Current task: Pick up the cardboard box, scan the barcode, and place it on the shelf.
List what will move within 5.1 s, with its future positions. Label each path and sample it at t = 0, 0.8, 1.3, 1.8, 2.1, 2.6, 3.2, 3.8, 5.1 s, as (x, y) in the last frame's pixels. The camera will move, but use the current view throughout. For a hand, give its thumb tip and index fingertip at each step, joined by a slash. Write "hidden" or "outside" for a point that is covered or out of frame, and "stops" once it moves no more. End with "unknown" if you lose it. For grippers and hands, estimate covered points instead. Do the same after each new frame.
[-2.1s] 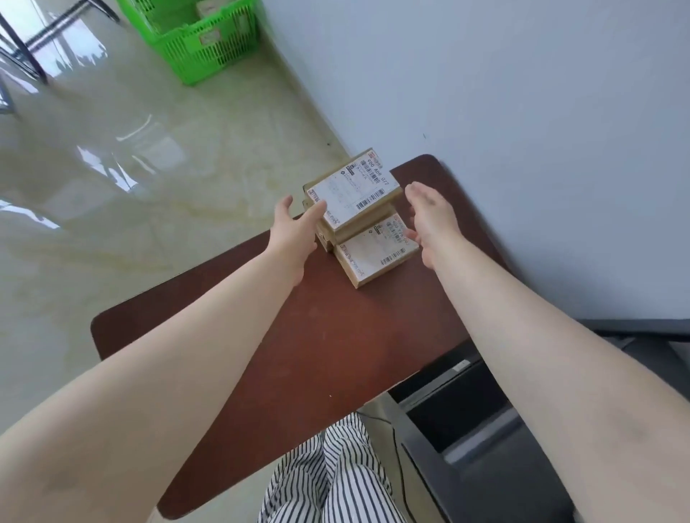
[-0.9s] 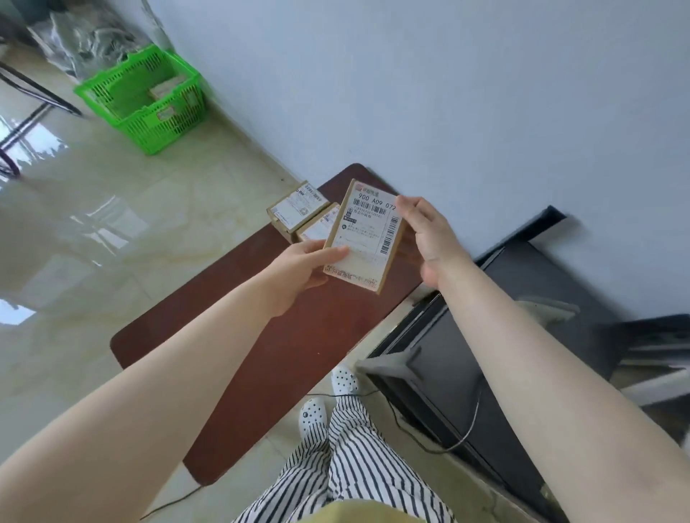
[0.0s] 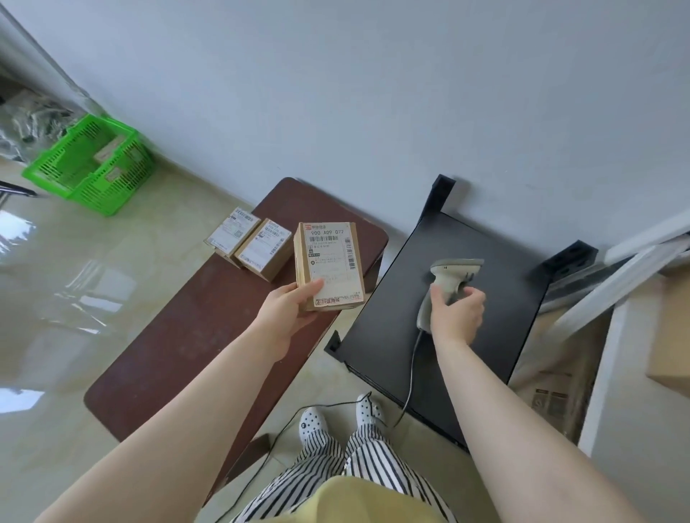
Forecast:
small cardboard box with white label: (330, 265) (325, 265) (310, 270) (301, 267) (301, 255) (311, 254) (324, 254) (355, 251) (405, 511)
gray handheld barcode scanner: (445, 285) (392, 257) (386, 273) (355, 252) (333, 251) (341, 251) (458, 289) (447, 294) (451, 291)
left hand: (320, 283)/(324, 282) (317, 282)/(319, 280) (293, 285)/(298, 276) (286, 283)/(293, 276) (294, 273)/(298, 272) (304, 272)/(308, 270) (315, 275)/(319, 269) (346, 273)/(350, 269) outside
right hand: (434, 286)/(463, 294) (389, 257)/(384, 264) (390, 279)/(386, 278) (356, 255)/(356, 264) (328, 241)/(318, 259) (335, 240)/(324, 252) (445, 280)/(463, 296) (434, 289)/(458, 305) outside/(413, 517)

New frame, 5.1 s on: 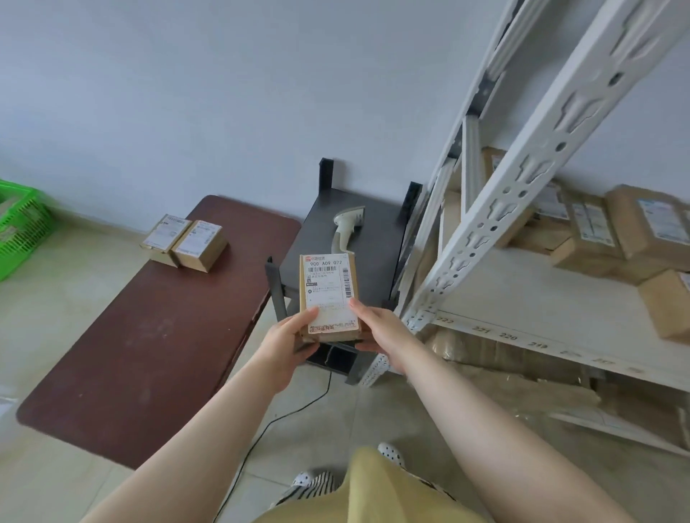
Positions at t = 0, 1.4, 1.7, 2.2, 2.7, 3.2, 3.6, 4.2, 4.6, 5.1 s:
small cardboard box with white label: (329, 295) (620, 329) (636, 310) (645, 294) (642, 293) (638, 295) (647, 294) stops
left hand: (318, 311)/(324, 313) (633, 338)/(618, 349) (646, 316)/(637, 330) (660, 300)/(647, 307) (665, 300)/(650, 301) (673, 300)/(632, 287) outside/(644, 291) (677, 302)/(611, 291) (605, 324)/(592, 327) (411, 400)/(417, 401)
right hand: (347, 298)/(339, 315) (668, 339)/(647, 353) (686, 318)/(661, 333) (687, 311)/(679, 325) (685, 306)/(673, 324) outside/(673, 324) outside/(673, 323) outside/(673, 344) (656, 330)/(647, 344) (462, 367)/(460, 378)

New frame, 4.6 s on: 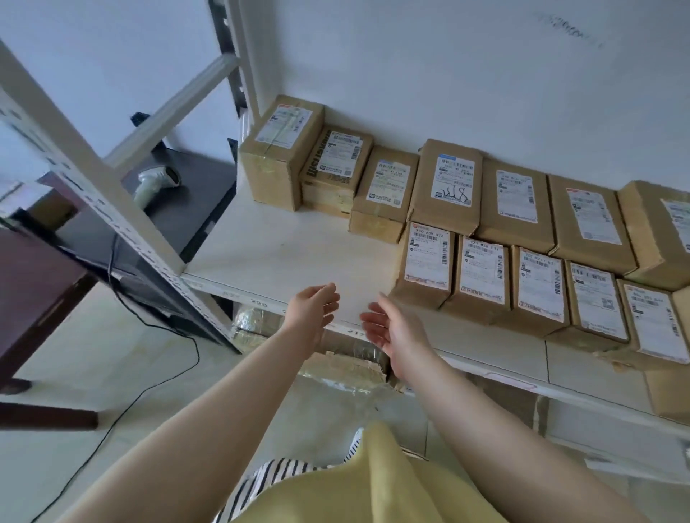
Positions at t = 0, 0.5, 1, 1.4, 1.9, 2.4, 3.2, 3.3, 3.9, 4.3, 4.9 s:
small cardboard box with white label: hidden (29, 208) (29, 208) (29, 208) (29, 208) (29, 208) (27, 206) (23, 203) outside outside outside
left hand: (332, 289)/(334, 294) (41, 365)/(50, 366) outside outside outside outside (5, 210)/(13, 230) (5, 206)/(12, 226) outside outside outside
right hand: (375, 296)/(367, 311) (109, 330)/(107, 342) outside outside outside (2, 168)/(5, 171) (41, 188)/(45, 194) (34, 182)/(39, 188) outside outside (116, 181)/(145, 186)

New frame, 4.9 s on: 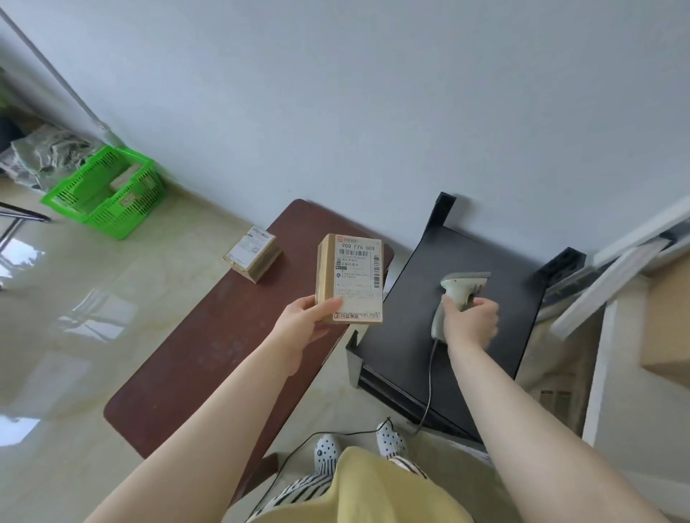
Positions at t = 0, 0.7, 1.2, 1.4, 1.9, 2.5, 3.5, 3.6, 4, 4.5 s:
small cardboard box with white label: (351, 278) (333, 273) (322, 259) (320, 263) (319, 264) (327, 260) (332, 271) (340, 270) (358, 270) (370, 286)
gray handheld barcode scanner: (454, 299) (452, 270) (404, 252) (401, 258) (385, 252) (364, 259) (450, 297) (445, 301) (441, 304) (441, 288)
left hand: (342, 298)/(341, 298) (319, 293)/(322, 293) (306, 278)/(310, 280) (302, 281)/(308, 282) (305, 284)/(309, 285) (325, 279)/(327, 281) (325, 290)/(328, 292) (332, 291)/(336, 292) (353, 297)/(357, 299) (367, 314)/(368, 314)
right hand: (446, 297)/(473, 305) (445, 274)/(454, 273) (410, 265)/(406, 259) (407, 276)/(403, 268) (383, 263)/(387, 262) (353, 248)/(349, 258) (446, 294)/(456, 301) (437, 298)/(452, 303) (434, 307)/(453, 312) (418, 284)/(413, 298)

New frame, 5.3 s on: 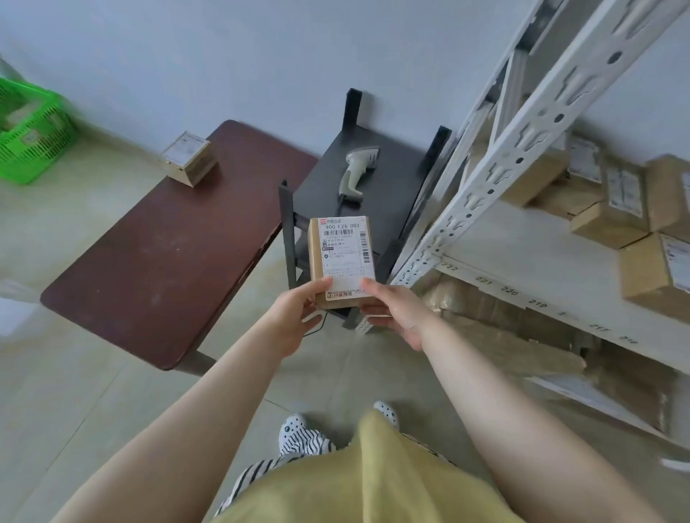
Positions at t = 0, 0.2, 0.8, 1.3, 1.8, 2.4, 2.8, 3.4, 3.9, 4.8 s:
small cardboard box with white label: (342, 260) (395, 293) (646, 331) (669, 275) (667, 254) (672, 252) (683, 256) (677, 266) hidden hidden
left hand: (332, 282)/(335, 285) (377, 315)/(378, 318) (595, 342)/(586, 347) (620, 282)/(604, 292) (625, 265)/(612, 272) (628, 261)/(612, 266) (632, 254)/(591, 258) (492, 300)/(502, 302) (285, 335)/(285, 336) (156, 173)/(160, 185)
right hand: (358, 281)/(353, 294) (403, 313)/(394, 322) (631, 344)/(604, 352) (650, 288)/(641, 301) (649, 270)/(633, 278) (650, 266)/(643, 279) (661, 271)/(645, 294) (551, 291)/(552, 301) (349, 290)/(350, 298) (206, 139)/(215, 146)

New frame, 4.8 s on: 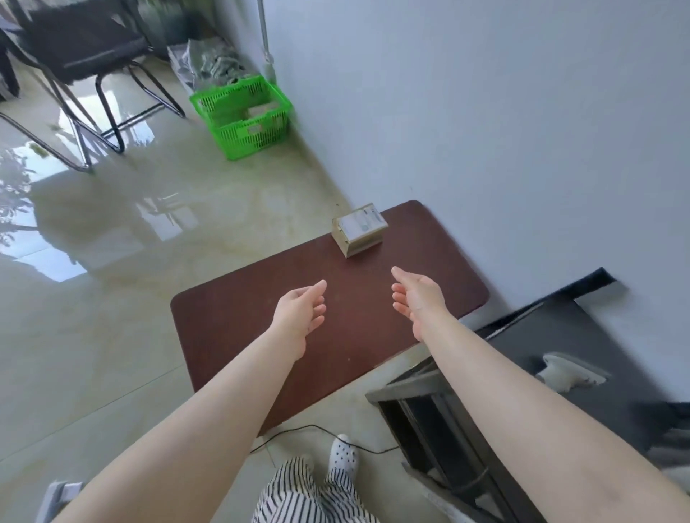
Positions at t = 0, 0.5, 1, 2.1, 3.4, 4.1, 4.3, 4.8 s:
small cardboard box with QR label: (360, 230) (360, 230) (362, 232) (485, 298) (450, 283) (458, 282) (462, 283) (476, 288)
gray handheld barcode scanner: (563, 373) (563, 373) (563, 373) (563, 373) (558, 307) (542, 290) (552, 294) (574, 376)
left hand: (323, 282)/(319, 289) (340, 224)/(323, 227) (351, 226)/(341, 228) (477, 296)/(477, 295) (452, 289)/(447, 281) (470, 292)/(460, 282) (468, 292)/(457, 281) (480, 297)/(475, 288)
right hand: (392, 267)/(397, 276) (385, 220)/(394, 221) (376, 225)/(377, 224) (522, 287)/(500, 286) (573, 302)/(548, 305) (558, 281)/(534, 291) (565, 286)/(542, 293) (575, 365)/(576, 382)

